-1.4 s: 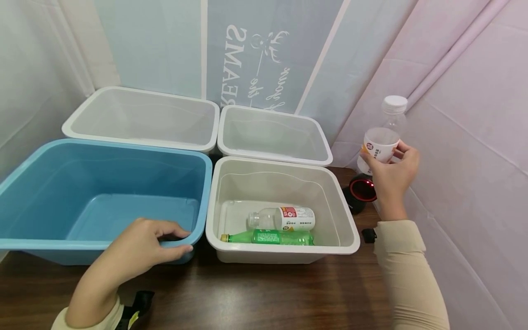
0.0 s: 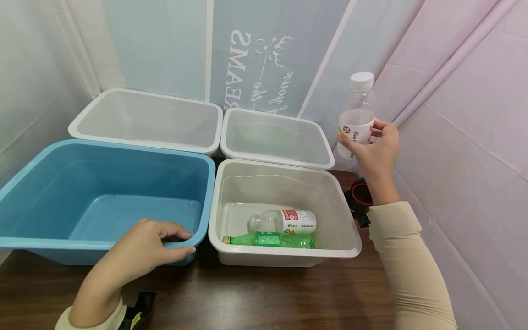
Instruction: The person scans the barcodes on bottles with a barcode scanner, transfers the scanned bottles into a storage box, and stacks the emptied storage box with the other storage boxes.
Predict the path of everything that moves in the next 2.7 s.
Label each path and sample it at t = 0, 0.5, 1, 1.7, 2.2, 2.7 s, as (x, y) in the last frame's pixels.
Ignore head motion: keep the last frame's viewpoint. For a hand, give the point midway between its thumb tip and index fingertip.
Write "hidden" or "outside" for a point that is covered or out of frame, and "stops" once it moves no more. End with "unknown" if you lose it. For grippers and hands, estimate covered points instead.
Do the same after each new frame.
clear plastic bottle with white cap and white label: (356, 118) (343, 114) (332, 112) (305, 110) (281, 108) (259, 106)
right hand: (361, 128) (349, 124) (339, 124) (312, 121) (289, 120) (267, 121)

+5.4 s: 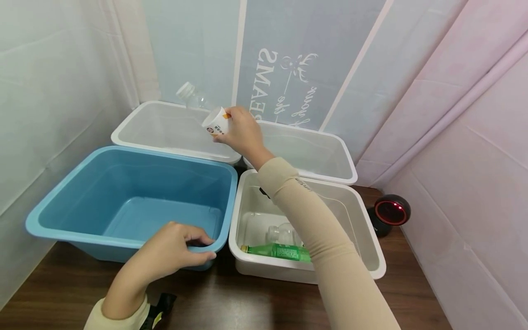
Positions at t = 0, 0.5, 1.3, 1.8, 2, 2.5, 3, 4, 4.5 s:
clear plastic bottle with white cap and white label: (208, 113) (205, 115) (200, 122) (198, 125) (199, 133) (202, 152) stops
right hand: (221, 125) (218, 128) (213, 131) (211, 132) (214, 130) (220, 135) (224, 137) (249, 145) (257, 153)

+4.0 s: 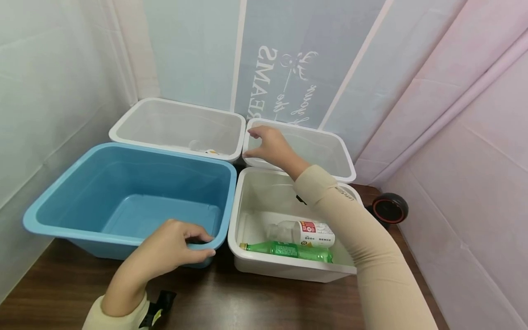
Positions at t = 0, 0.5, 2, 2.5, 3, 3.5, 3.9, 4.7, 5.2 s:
right hand: (248, 143) (256, 151) (288, 209) (294, 221) (305, 232) stops

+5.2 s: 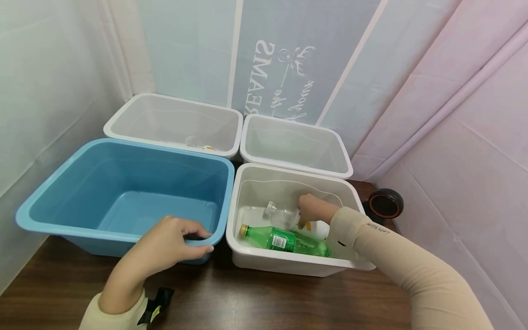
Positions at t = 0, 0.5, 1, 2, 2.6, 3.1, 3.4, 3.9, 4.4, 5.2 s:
clear plastic bottle with white cap and white label: (297, 221) (298, 221) (297, 221) (296, 223) (296, 218) (297, 206) (299, 198) (306, 189) (317, 179) (342, 171)
right hand: (304, 226) (304, 226) (304, 227) (301, 229) (302, 225) (304, 213) (304, 203) (310, 194) (322, 181) (348, 173)

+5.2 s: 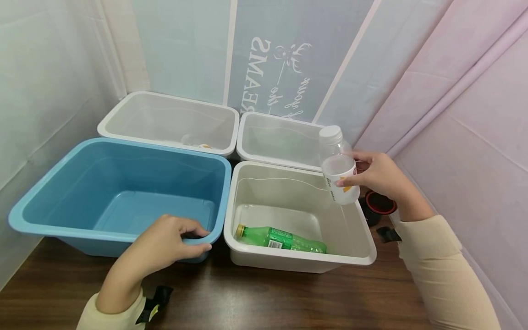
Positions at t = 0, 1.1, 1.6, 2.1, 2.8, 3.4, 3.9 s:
clear plastic bottle with white cap and white label: (339, 168) (376, 166) (387, 169) (390, 175) (392, 178) (390, 182) (388, 185)
right hand: (344, 170) (385, 168) (395, 171) (397, 176) (399, 181) (398, 184) (394, 188)

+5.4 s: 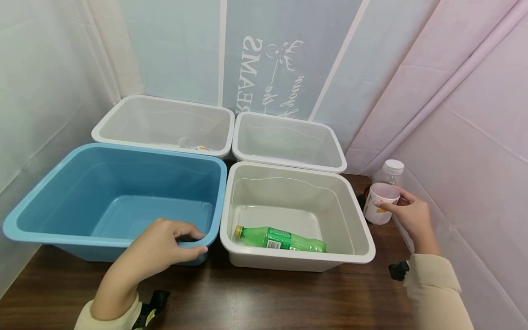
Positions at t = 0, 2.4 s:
clear plastic bottle with white cap and white label: (384, 194) (431, 211)
right hand: (391, 197) (438, 210)

